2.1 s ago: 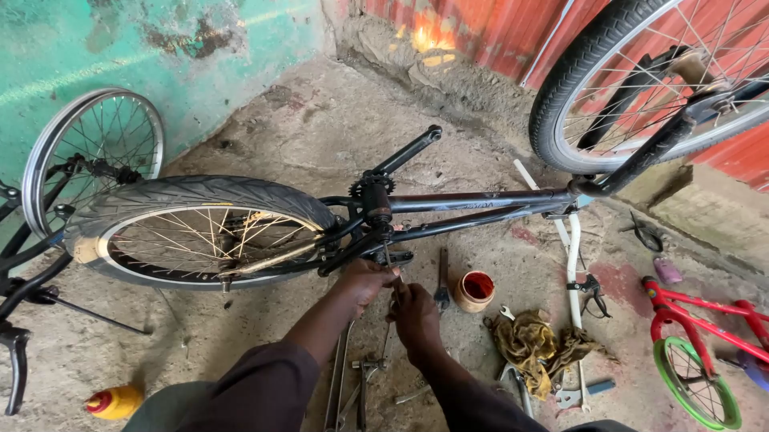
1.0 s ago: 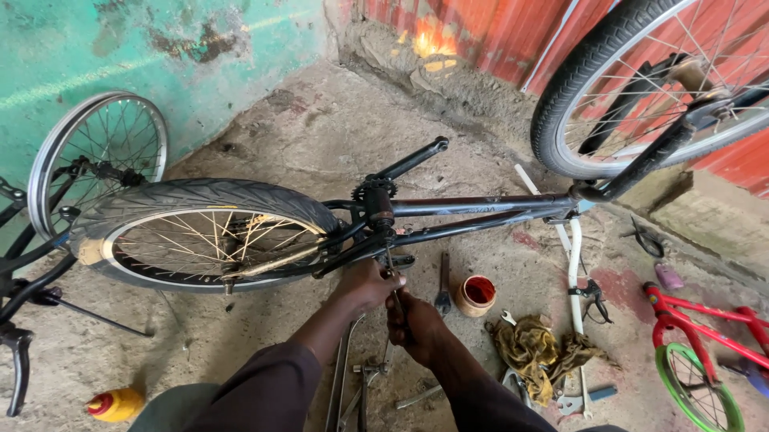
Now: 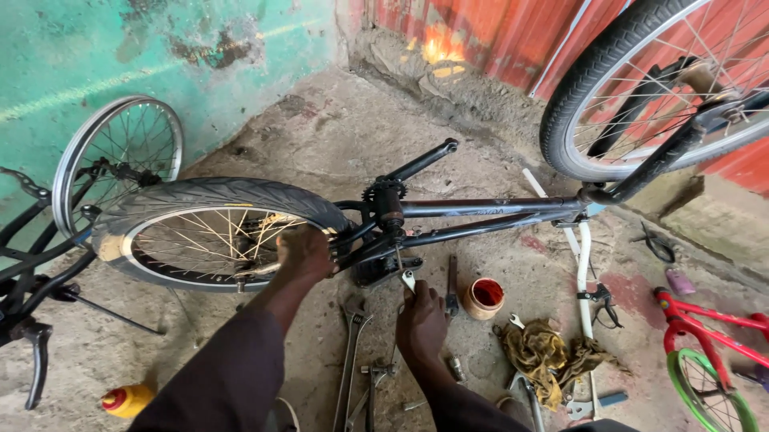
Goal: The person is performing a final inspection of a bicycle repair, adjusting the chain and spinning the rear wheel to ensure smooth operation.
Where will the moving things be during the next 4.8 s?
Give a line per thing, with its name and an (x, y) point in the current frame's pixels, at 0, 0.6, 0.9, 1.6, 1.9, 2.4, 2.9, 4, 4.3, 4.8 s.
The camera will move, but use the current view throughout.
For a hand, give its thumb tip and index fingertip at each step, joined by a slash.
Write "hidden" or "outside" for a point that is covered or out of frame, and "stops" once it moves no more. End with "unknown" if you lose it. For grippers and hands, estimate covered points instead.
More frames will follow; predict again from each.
silver wrench with long bit: (408, 282) (373, 295) (419, 266) (375, 294) (394, 275) (381, 256) hidden (398, 272) stops
left hand: (337, 266)/(307, 242) (342, 280)/(320, 248) (342, 277)/(319, 267) (348, 280)/(318, 265) (346, 277)/(319, 261) (344, 276)/(323, 259) (347, 276)/(322, 259) (346, 276)/(322, 261) (350, 274)/(321, 257) (354, 275)/(323, 257)
right hand: (409, 292)/(409, 297) (390, 281)/(362, 291) (464, 273)/(395, 254) (404, 277)/(365, 282) (440, 266)/(396, 268) (376, 281)/(409, 248) (375, 254)/(382, 231) (384, 269)/(396, 265) (393, 260)/(401, 263) (382, 267)/(406, 269)

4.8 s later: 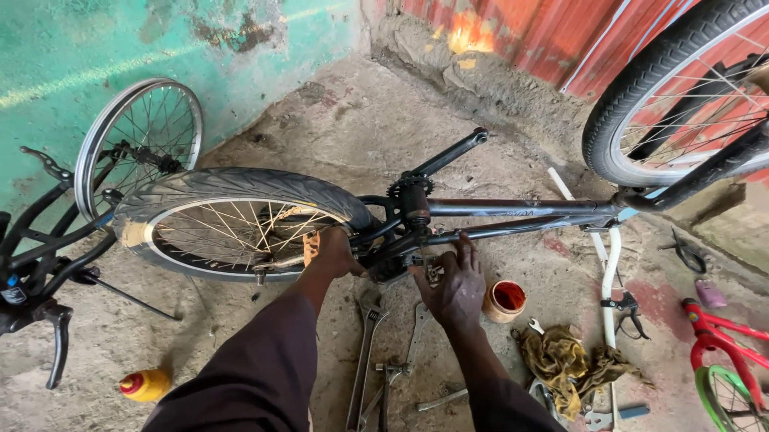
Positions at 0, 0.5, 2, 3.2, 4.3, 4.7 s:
silver wrench with long bit: (434, 272) (433, 276) hidden (473, 222) (450, 220) (450, 222)
left hand: (378, 272)/(345, 251) (367, 274)/(346, 250) (385, 209)/(387, 218) (433, 241)/(424, 236) (422, 243)/(416, 244) (399, 225)/(406, 224)
right hand: (411, 267)/(437, 270) (414, 263)/(435, 287) (438, 353)/(427, 322) (448, 225)/(450, 223) (420, 227)/(427, 225) (419, 230)/(424, 229)

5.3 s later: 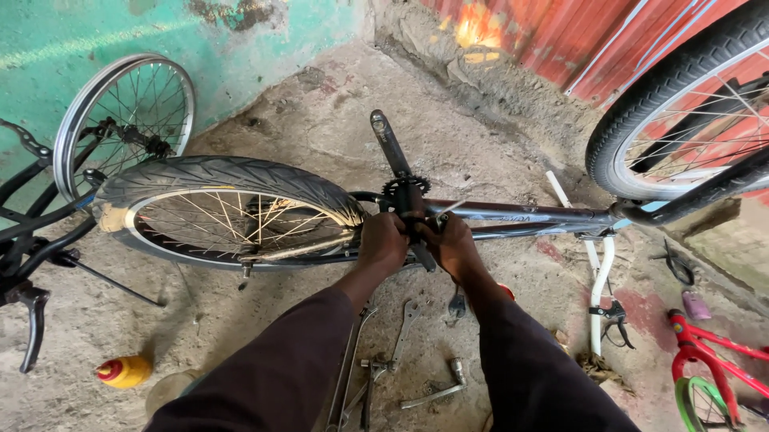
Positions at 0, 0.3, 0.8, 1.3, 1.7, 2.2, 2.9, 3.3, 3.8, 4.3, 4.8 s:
silver wrench with long bit: (442, 216) (439, 214) (435, 220) (435, 212) (445, 223) (448, 231) (464, 209) (440, 187) (437, 201) (437, 205) (450, 198)
left hand: (403, 231)/(403, 224) (406, 232)/(405, 224) (406, 232)/(406, 224) (415, 241)/(412, 219) (410, 234)/(405, 219) (410, 229)/(401, 211) (447, 228)/(453, 208) (441, 205)/(442, 186) (440, 210)/(439, 192) (439, 214)/(437, 196) (444, 212)/(445, 204)
right hand: (413, 225)/(430, 235) (415, 233)/(428, 236) (415, 222)/(435, 243) (435, 207)/(434, 209) (448, 231)/(442, 220) (462, 240)/(449, 222) (466, 223)/(466, 208) (449, 192)/(439, 180) (446, 200)/(440, 194) (445, 200)/(436, 198) (429, 201)/(451, 205)

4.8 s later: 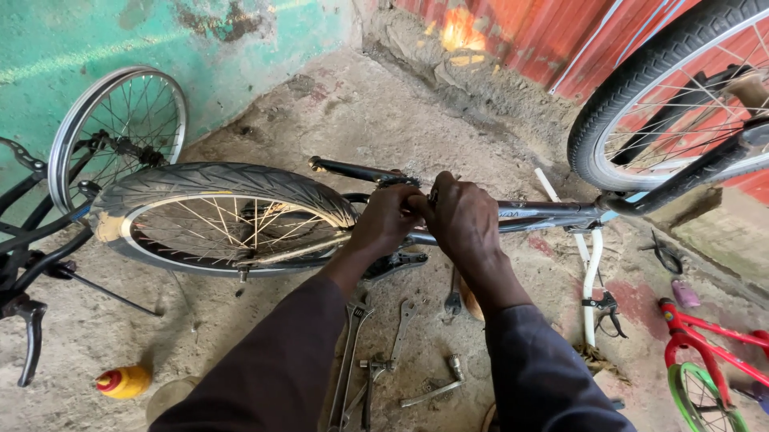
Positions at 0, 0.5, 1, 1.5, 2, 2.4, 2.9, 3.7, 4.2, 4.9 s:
silver wrench with long bit: (433, 198) (446, 194) (435, 195) (439, 193) (423, 210) (428, 196) (434, 196) (442, 195) (427, 202) (417, 200)
left hand: (428, 212)/(429, 205) (443, 227)/(436, 213) (428, 222)/(426, 208) (437, 217)/(433, 210) (434, 225)/(427, 200) (427, 223)/(433, 211) (435, 227)/(428, 204) (428, 238)/(423, 207) (434, 230)/(427, 204) (415, 218)/(417, 197)
right hand: (412, 202)/(434, 205) (427, 196)/(453, 203) (422, 198)/(429, 197) (423, 194)/(445, 209) (422, 192)/(447, 209) (422, 211)/(427, 193) (418, 196)/(443, 204) (423, 189)/(444, 209) (428, 205)/(426, 195) (415, 201)/(417, 194)

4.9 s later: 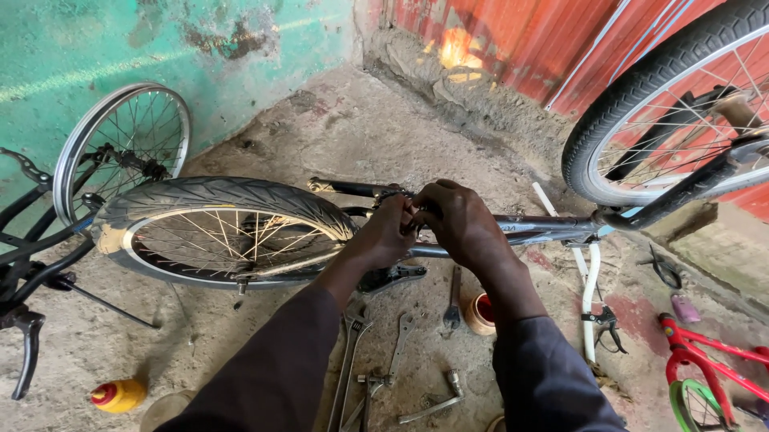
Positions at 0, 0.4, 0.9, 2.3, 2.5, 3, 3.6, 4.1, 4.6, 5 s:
silver wrench with long bit: (416, 214) (415, 222) (422, 211) (415, 238) (415, 238) (422, 206) (431, 206) (426, 213) stops
left hand: (413, 230)/(416, 210) (417, 255)/(407, 220) (423, 259)/(404, 233) (396, 256)/(408, 215) (405, 252)/(413, 216) (420, 235)/(418, 216) (424, 234)/(426, 214) (435, 237)/(427, 239) (420, 219)/(427, 211) (430, 222)/(425, 220)
right hand: (414, 214)/(415, 208) (411, 212)/(413, 206) (412, 215)/(410, 207) (413, 209)/(410, 205) (408, 209)/(407, 204) (416, 204)/(408, 196) (424, 209)/(428, 203) (416, 220)/(414, 213) (410, 221)/(412, 206) (411, 215)/(432, 219)

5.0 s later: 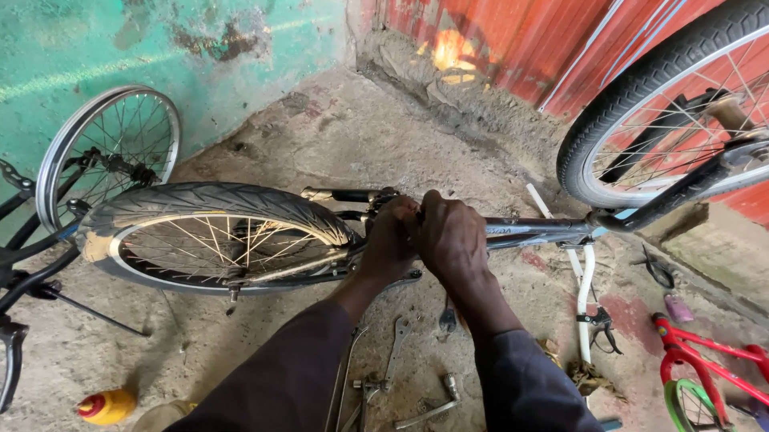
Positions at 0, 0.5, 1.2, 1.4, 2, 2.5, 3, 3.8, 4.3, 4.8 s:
silver wrench with long bit: (420, 219) (420, 219) (427, 209) (423, 225) hidden hidden (417, 249) (418, 252) (424, 253) (422, 257)
left hand: (425, 227)/(419, 225) (425, 229)/(422, 223) (430, 226)/(423, 221) (429, 233)/(428, 220) (403, 294)/(371, 288) (422, 262)/(411, 270) (409, 240)/(405, 252) (412, 244)/(403, 248) (409, 242)/(397, 254) (415, 249)/(409, 263)
right hand: (405, 220)/(426, 223) (416, 226)/(417, 214) (420, 212)/(426, 210) (423, 204)/(418, 210) (398, 252)/(413, 237) (419, 221)/(431, 244) (442, 239)/(430, 249) (443, 234)/(419, 255) (432, 248)/(417, 263) (432, 241)/(425, 273)

